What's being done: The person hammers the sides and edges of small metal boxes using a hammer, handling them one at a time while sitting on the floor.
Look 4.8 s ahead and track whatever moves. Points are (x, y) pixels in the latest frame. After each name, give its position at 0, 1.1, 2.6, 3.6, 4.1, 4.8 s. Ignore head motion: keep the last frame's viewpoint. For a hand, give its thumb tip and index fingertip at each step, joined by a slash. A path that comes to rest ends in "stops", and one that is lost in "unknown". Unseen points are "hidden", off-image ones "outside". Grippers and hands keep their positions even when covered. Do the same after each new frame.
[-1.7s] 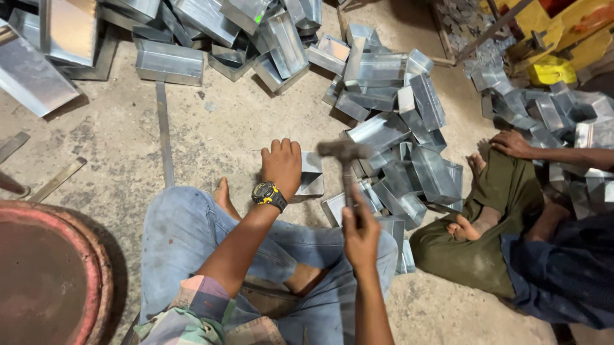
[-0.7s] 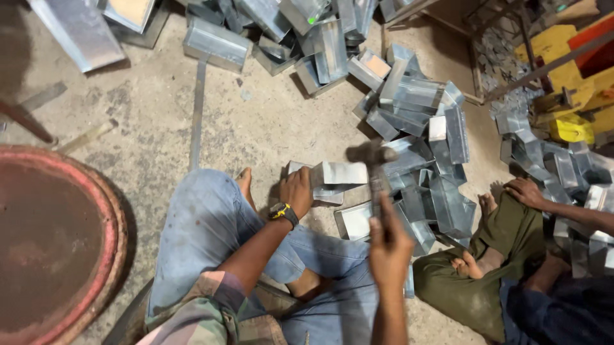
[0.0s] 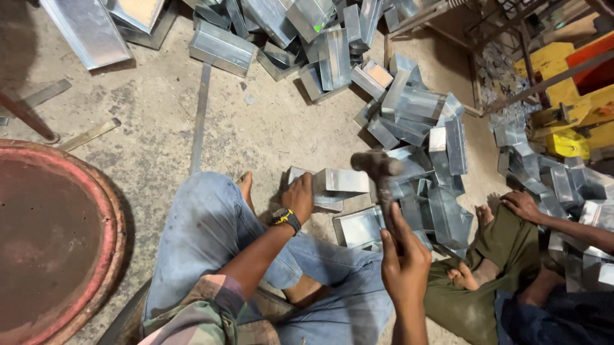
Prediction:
ball-peen hammer: (383, 190) (384, 218) (402, 244) (407, 243) (425, 230) (424, 230)
small sheet-metal box: (341, 185) (314, 201) hidden hidden hidden hidden
small sheet-metal box: (360, 228) (360, 228) (369, 227) (322, 193) (330, 175) (328, 175)
left hand: (306, 189)/(309, 177) (301, 207)/(293, 215) (342, 238)/(339, 237) (360, 206)/(350, 201) (341, 182)/(338, 151) (333, 183)/(340, 154)
right hand: (385, 235)/(396, 210) (374, 237)/(387, 226) (387, 254)/(398, 250) (388, 252)/(404, 245) (398, 257)/(424, 246) (397, 255)/(420, 244)

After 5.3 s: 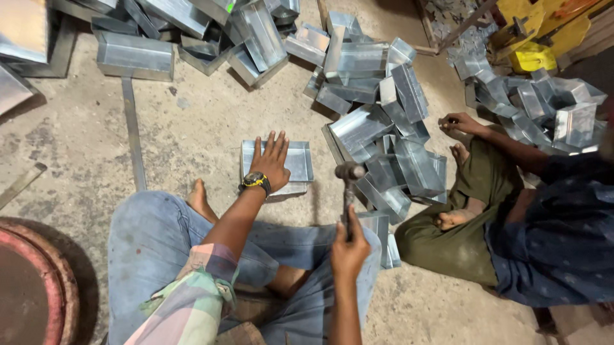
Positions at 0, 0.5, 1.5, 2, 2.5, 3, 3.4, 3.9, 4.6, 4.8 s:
ball-peen hammer: (348, 195) (326, 177) (367, 188) (374, 186) (342, 190) (331, 174) (343, 186) (335, 189) (318, 189) (315, 185)
small sheet-metal box: (277, 161) (277, 180) (278, 156) (280, 177) (275, 184) (277, 178) (277, 181) (273, 161) (303, 162) (305, 156)
left hand: (285, 171)/(286, 139) (285, 191)/(286, 156) (290, 165)/(277, 130) (292, 190)/(282, 150) (291, 192)/(277, 154) (291, 186)/(280, 147) (263, 161)/(253, 135) (262, 135)/(262, 112) (318, 139)/(316, 126) (315, 137)/(314, 125)
right hand: (341, 223)/(353, 206) (321, 209)/(331, 191) (351, 214)/(369, 200) (354, 223)/(373, 205) (334, 220)/(348, 200) (324, 205)/(336, 186) (339, 215)/(349, 198) (331, 219)/(340, 199) (312, 206)/(321, 198) (312, 211)/(320, 198)

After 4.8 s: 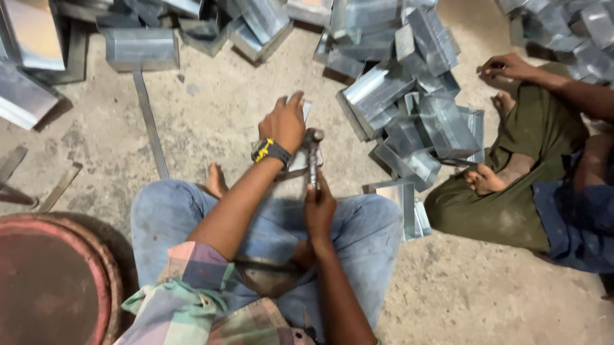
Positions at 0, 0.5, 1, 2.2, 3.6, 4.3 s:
ball-peen hammer: (313, 159) (315, 161) (343, 168) (333, 161) (280, 156) (279, 158)
small sheet-metal box: (296, 129) (293, 132) (292, 136) (280, 152) (301, 147) (304, 144)
left hand: (303, 108)/(303, 96) (298, 104)/(298, 97) (277, 121)/(269, 88) (245, 156)/(240, 136) (264, 160)/(254, 142) (267, 158)/(255, 138)
right hand: (311, 185)/(320, 172) (315, 184)/(322, 168) (339, 191)/(348, 176) (330, 189)/(340, 168) (284, 183)/(290, 162) (292, 188)/(293, 163)

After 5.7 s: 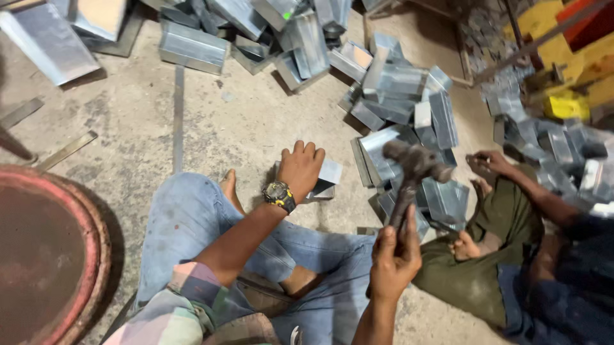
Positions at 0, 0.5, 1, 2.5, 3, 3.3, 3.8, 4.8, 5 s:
ball-peen hammer: (406, 190) (373, 215) (487, 230) (385, 182) (361, 199) (348, 194) (373, 201) (379, 196) (450, 193)
small sheet-metal box: (317, 173) (320, 174) (301, 174) (311, 171) (304, 171) (304, 170) (307, 173) (326, 175) (328, 175)
left hand: (314, 166)/(316, 161) (296, 169)/(289, 150) (307, 185)/(308, 170) (308, 172)/(312, 164) (309, 171)/(311, 163) (311, 172)/(314, 161) (271, 178)/(269, 160) (321, 162)/(335, 152) (323, 163)/(334, 154)
right hand: (388, 232)/(410, 212) (365, 243)/(377, 225) (433, 257)/(475, 252) (375, 229)/(393, 203) (350, 228)/(364, 212) (342, 223)/(352, 207) (352, 232)/(371, 217) (384, 220)/(399, 194) (437, 238)/(459, 210)

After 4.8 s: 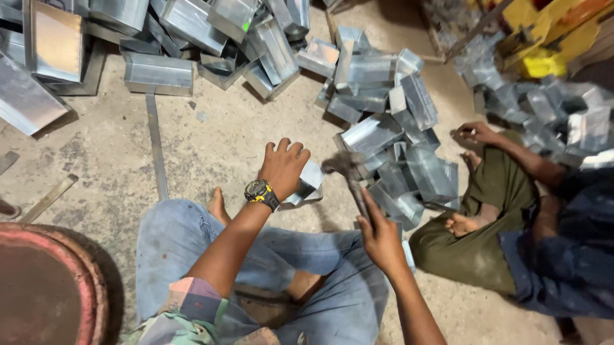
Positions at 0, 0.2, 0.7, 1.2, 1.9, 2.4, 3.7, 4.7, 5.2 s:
ball-peen hammer: (355, 188) (419, 171) (364, 190) (401, 177) (312, 200) (448, 188) (383, 192) (310, 174) (327, 177)
small sheet-metal box: (300, 178) (302, 178) (298, 173) (315, 184) (316, 181) (295, 181) (283, 184) (308, 177) (290, 211)
left hand: (293, 167)/(303, 154) (295, 167)/(304, 155) (292, 158)/(298, 150) (284, 195)/(281, 176) (282, 194)/(281, 179) (302, 174)/(302, 168) (278, 180)/(278, 171) (285, 190)/(275, 175) (278, 200)/(273, 210)
right hand: (364, 211)/(373, 182) (416, 218)/(431, 186) (371, 229)/(379, 201) (380, 225)/(409, 196) (313, 235)/(323, 216) (401, 235)/(436, 215) (374, 235)/(392, 208) (323, 209)/(328, 186) (324, 220)/(336, 198)

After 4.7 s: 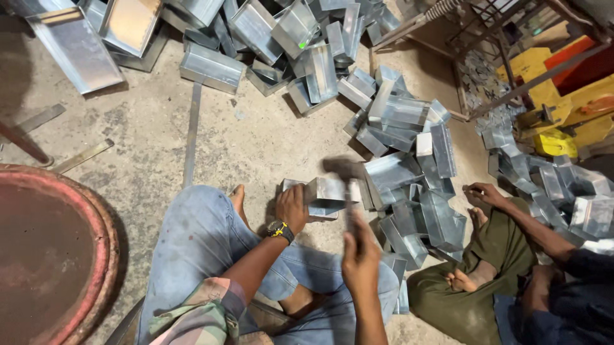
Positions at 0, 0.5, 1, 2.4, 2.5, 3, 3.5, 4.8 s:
ball-peen hammer: (349, 194) (362, 200) (337, 207) (365, 225) (363, 220) (357, 208) (347, 210) (418, 236)
small sheet-metal box: (332, 195) (305, 223) (301, 224) (299, 197) (297, 198) (303, 209) (306, 210) (310, 185)
left hand: (307, 202)/(301, 185) (297, 210)/(288, 218) (291, 208)/(282, 220) (286, 195)/(276, 179) (278, 202)/(276, 187) (282, 214)/(281, 202) (284, 214)/(285, 202) (312, 196)/(316, 172)
right hand: (354, 230)/(364, 210) (350, 240)/(365, 222) (328, 243)/(340, 226) (352, 248)/(364, 237) (351, 248)/(365, 236) (347, 237)/(356, 224) (345, 246)/(353, 231) (391, 261)/(418, 250)

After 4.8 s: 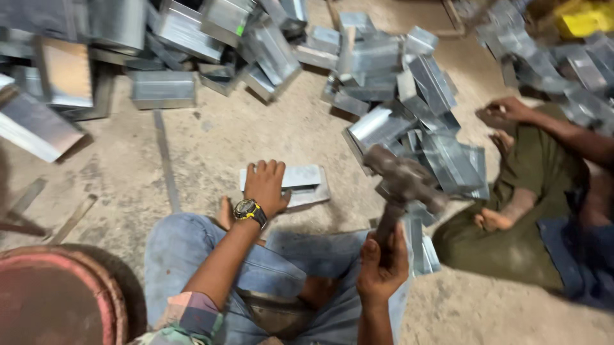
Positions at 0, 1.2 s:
ball-peen hammer: (394, 206) (367, 207)
small sheet-metal box: (281, 179) (299, 194)
left hand: (287, 189)/(283, 164) (291, 174)/(291, 180)
right hand: (370, 240)/(397, 222) (357, 223)/(367, 212)

